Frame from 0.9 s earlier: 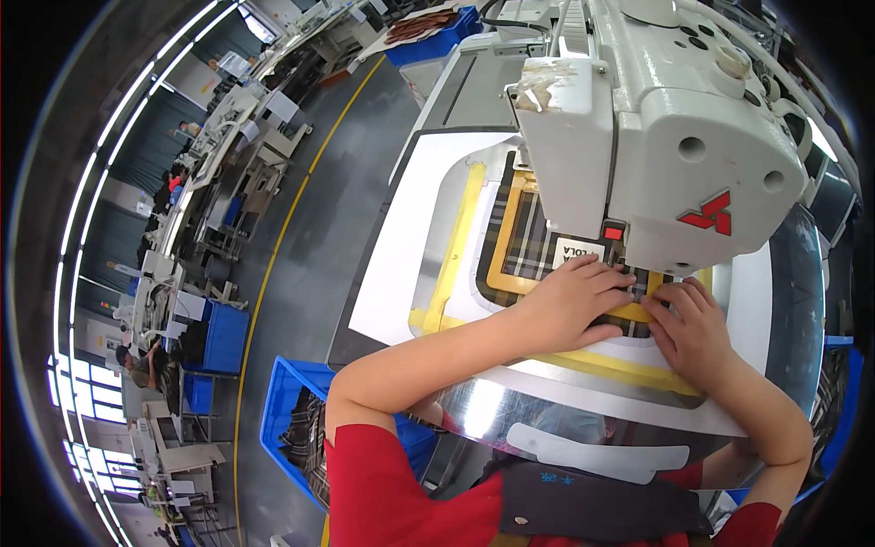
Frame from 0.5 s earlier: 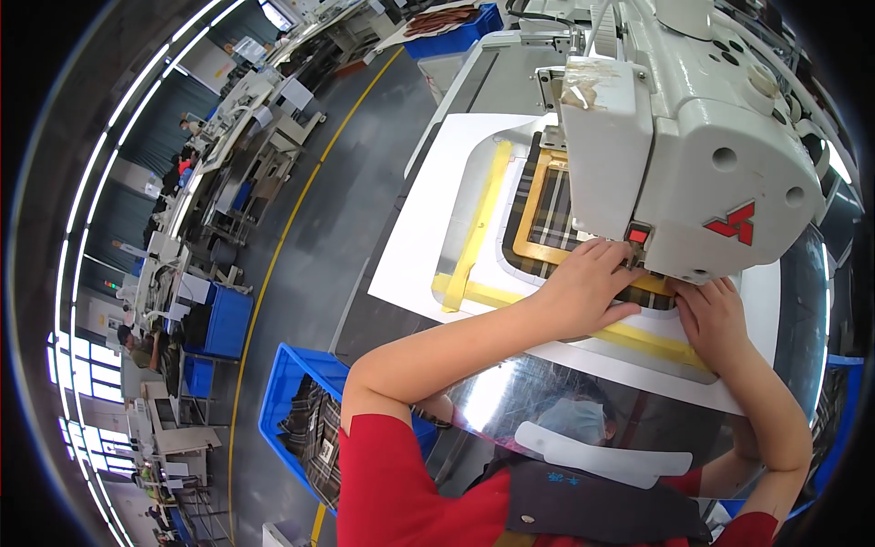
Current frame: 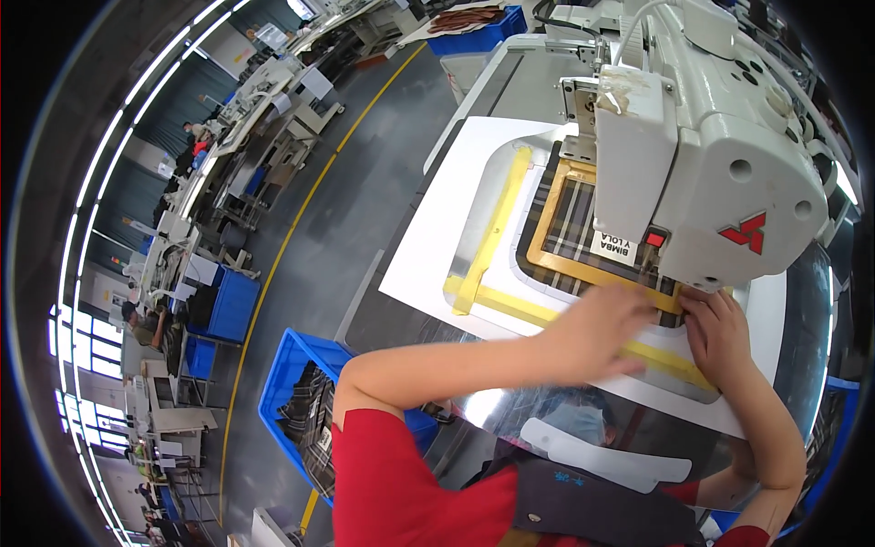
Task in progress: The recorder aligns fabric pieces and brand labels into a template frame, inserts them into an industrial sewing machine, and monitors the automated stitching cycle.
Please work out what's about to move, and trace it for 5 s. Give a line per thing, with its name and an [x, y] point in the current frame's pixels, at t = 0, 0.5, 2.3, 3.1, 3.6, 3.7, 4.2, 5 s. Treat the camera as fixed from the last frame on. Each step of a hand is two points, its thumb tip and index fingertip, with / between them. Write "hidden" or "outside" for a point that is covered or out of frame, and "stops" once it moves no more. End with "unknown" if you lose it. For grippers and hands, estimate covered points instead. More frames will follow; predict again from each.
plaid fabric panel with brand label: [608, 239] [608, 239] [284, 217] [271, 395] stops
white curved backing strip: [607, 458] [609, 406] [602, 377] [590, 396] [626, 390] [629, 389] [634, 275] [672, 272]
white curved backing strip: [596, 472] [635, 435] hidden [562, 401] [613, 394] [613, 396] [575, 410] [575, 410]
left hand: [635, 369]/[655, 319] [607, 449]/[644, 440] [257, 258]/[258, 249] [484, 356]/[502, 316] [568, 379]/[559, 365] [582, 374]/[564, 359] [590, 365]/[603, 330] [596, 330]/[613, 278]
right hand: [693, 319]/[686, 297] [690, 324]/[703, 281] [673, 419]/[678, 394] [649, 424]/[656, 410] [652, 423]/[668, 387] [623, 401]/[638, 362] [621, 274]/[640, 270] [708, 298]/[724, 302]

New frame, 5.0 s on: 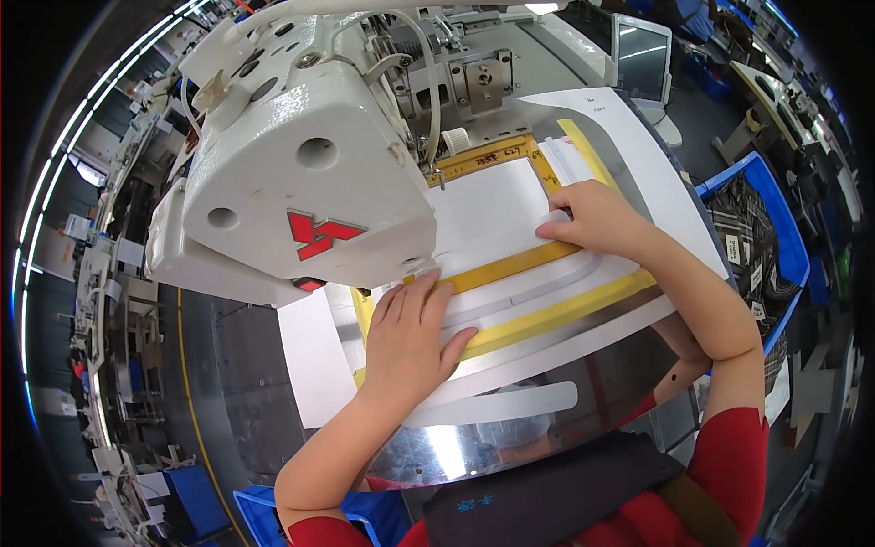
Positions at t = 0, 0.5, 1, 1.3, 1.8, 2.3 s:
white curved backing strip: [492, 246] [496, 241] [459, 266] stops
plaid fabric panel without label: [340, 480] [340, 480] [340, 480] [340, 480] [340, 480] [319, 490]
left hand: [467, 331]/[448, 285] [461, 326]/[445, 285] [493, 354]/[490, 332] [225, 491]/[231, 447] [381, 415]/[375, 416] [317, 456]/[318, 447]
right hand: [543, 233]/[561, 223] [547, 208]/[556, 189] [532, 231]/[530, 225] [546, 246]/[531, 226] [549, 394]/[534, 380] [537, 398]/[520, 391]

